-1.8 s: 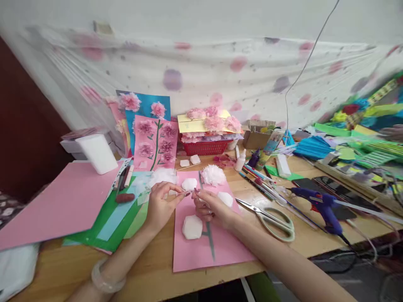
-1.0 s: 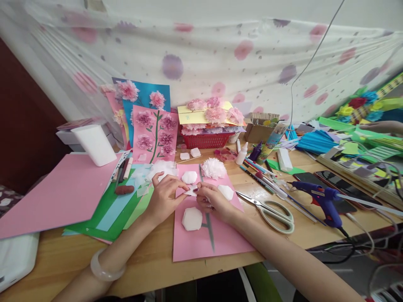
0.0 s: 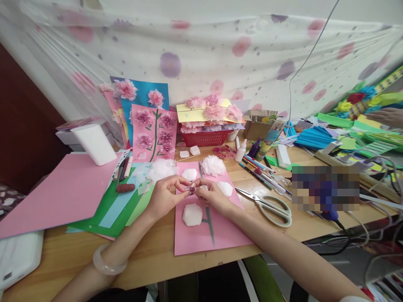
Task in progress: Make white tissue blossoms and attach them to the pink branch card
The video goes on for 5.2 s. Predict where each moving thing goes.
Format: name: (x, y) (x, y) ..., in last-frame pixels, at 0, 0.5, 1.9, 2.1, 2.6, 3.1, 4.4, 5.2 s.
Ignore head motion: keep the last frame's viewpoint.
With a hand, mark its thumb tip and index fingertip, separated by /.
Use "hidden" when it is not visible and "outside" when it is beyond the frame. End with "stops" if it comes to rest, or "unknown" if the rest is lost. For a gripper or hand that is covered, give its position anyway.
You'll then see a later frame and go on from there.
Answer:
left hand: (189, 189)/(180, 195) (188, 185)/(188, 179) (187, 189)/(189, 183) (188, 188)/(194, 185) (183, 178)/(183, 179) (159, 168)/(159, 169) (188, 183)/(190, 183) (189, 183)/(187, 179)
right hand: (192, 191)/(194, 190) (194, 184)/(197, 186) (191, 185)/(191, 188) (192, 183)/(193, 187) (191, 185)/(195, 188) (191, 185)/(195, 188) (192, 181)/(194, 185) unknown

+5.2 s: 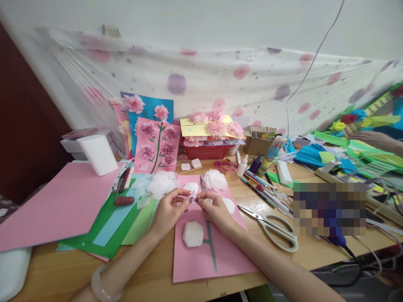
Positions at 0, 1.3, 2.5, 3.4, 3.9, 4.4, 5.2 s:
left hand: (191, 199)/(189, 194) (182, 194)/(180, 191) (186, 197)/(189, 199) (179, 190)/(179, 196) (189, 201)/(192, 192) (190, 201)/(187, 203) (191, 201)/(188, 206)

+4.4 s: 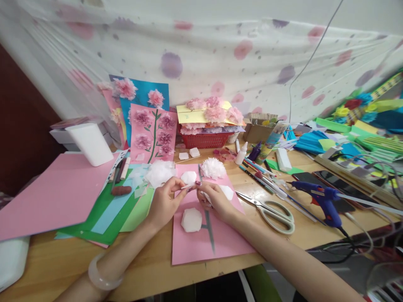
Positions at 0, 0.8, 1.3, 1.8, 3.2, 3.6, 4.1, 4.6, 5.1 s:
small stack of white tissue pieces: (191, 186) (191, 185) (191, 188) (194, 187) (189, 192) (190, 194) (190, 195) (189, 190) (187, 191)
left hand: (188, 188)/(184, 190) (188, 189)/(185, 194) (191, 194)/(185, 198) (189, 191)/(191, 193) (187, 196)/(192, 191) (187, 196)/(184, 202) (188, 199)/(186, 197) (185, 191)/(184, 189) (181, 186)/(179, 187)
right hand: (195, 183)/(199, 196) (196, 182)/(199, 195) (195, 184)/(196, 198) (194, 186)/(201, 196) (196, 188)/(194, 202) (193, 194)/(195, 205) (191, 196)/(193, 203) (189, 193)/(191, 202) (190, 192)/(191, 200)

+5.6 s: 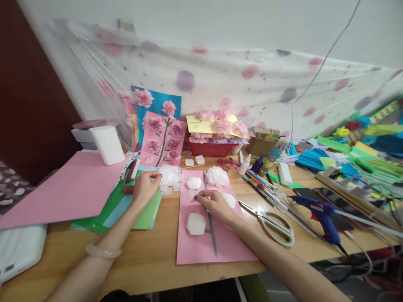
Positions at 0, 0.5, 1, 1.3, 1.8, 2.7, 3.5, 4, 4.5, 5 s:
small stack of white tissue pieces: (193, 196) (179, 163) (207, 191) (209, 197) (210, 198) (201, 188) (201, 189) (197, 191) (194, 195) (199, 186)
thin white tissue layer: hidden hidden hidden hidden hidden hidden hidden (195, 186) (172, 176) hidden
left hand: (160, 175)/(158, 176) (150, 171)/(148, 166) (207, 194)/(208, 185) (204, 206)/(205, 194) (200, 196)/(200, 199) (195, 192)/(194, 182) (195, 194)/(199, 188) (191, 186)/(192, 188) (169, 171)/(167, 170) (199, 192)/(200, 186)
right hand: (197, 197)/(196, 204) (177, 158)/(176, 167) (207, 171)/(203, 177) (207, 184)/(201, 184) (206, 189)/(199, 182) (204, 190)/(201, 194) (204, 192)/(201, 195) (200, 194)/(200, 199) (199, 196)/(199, 201) (203, 187)/(203, 193)

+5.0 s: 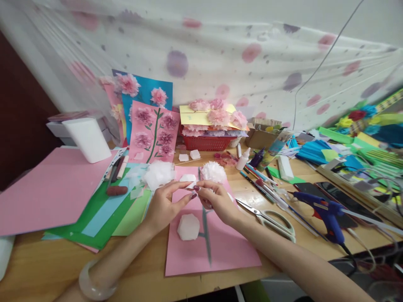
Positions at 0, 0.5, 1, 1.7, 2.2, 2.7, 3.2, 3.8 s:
small stack of white tissue pieces: (191, 187) (195, 191) (196, 193) (198, 194) (195, 196) (195, 195) (195, 192) (198, 197)
left hand: (191, 194)/(192, 187) (189, 194)/(196, 192) (189, 194)/(190, 198) (190, 197)/(191, 201) (189, 197)/(192, 185) (189, 196)/(188, 181) (184, 187)/(177, 178) (192, 188)/(192, 183)
right hand: (195, 189)/(195, 195) (202, 200)/(195, 200) (200, 196)/(200, 205) (201, 200)/(199, 205) (199, 198)/(197, 204) (199, 199)/(197, 204) (199, 202)/(196, 206) (208, 205)/(207, 204)

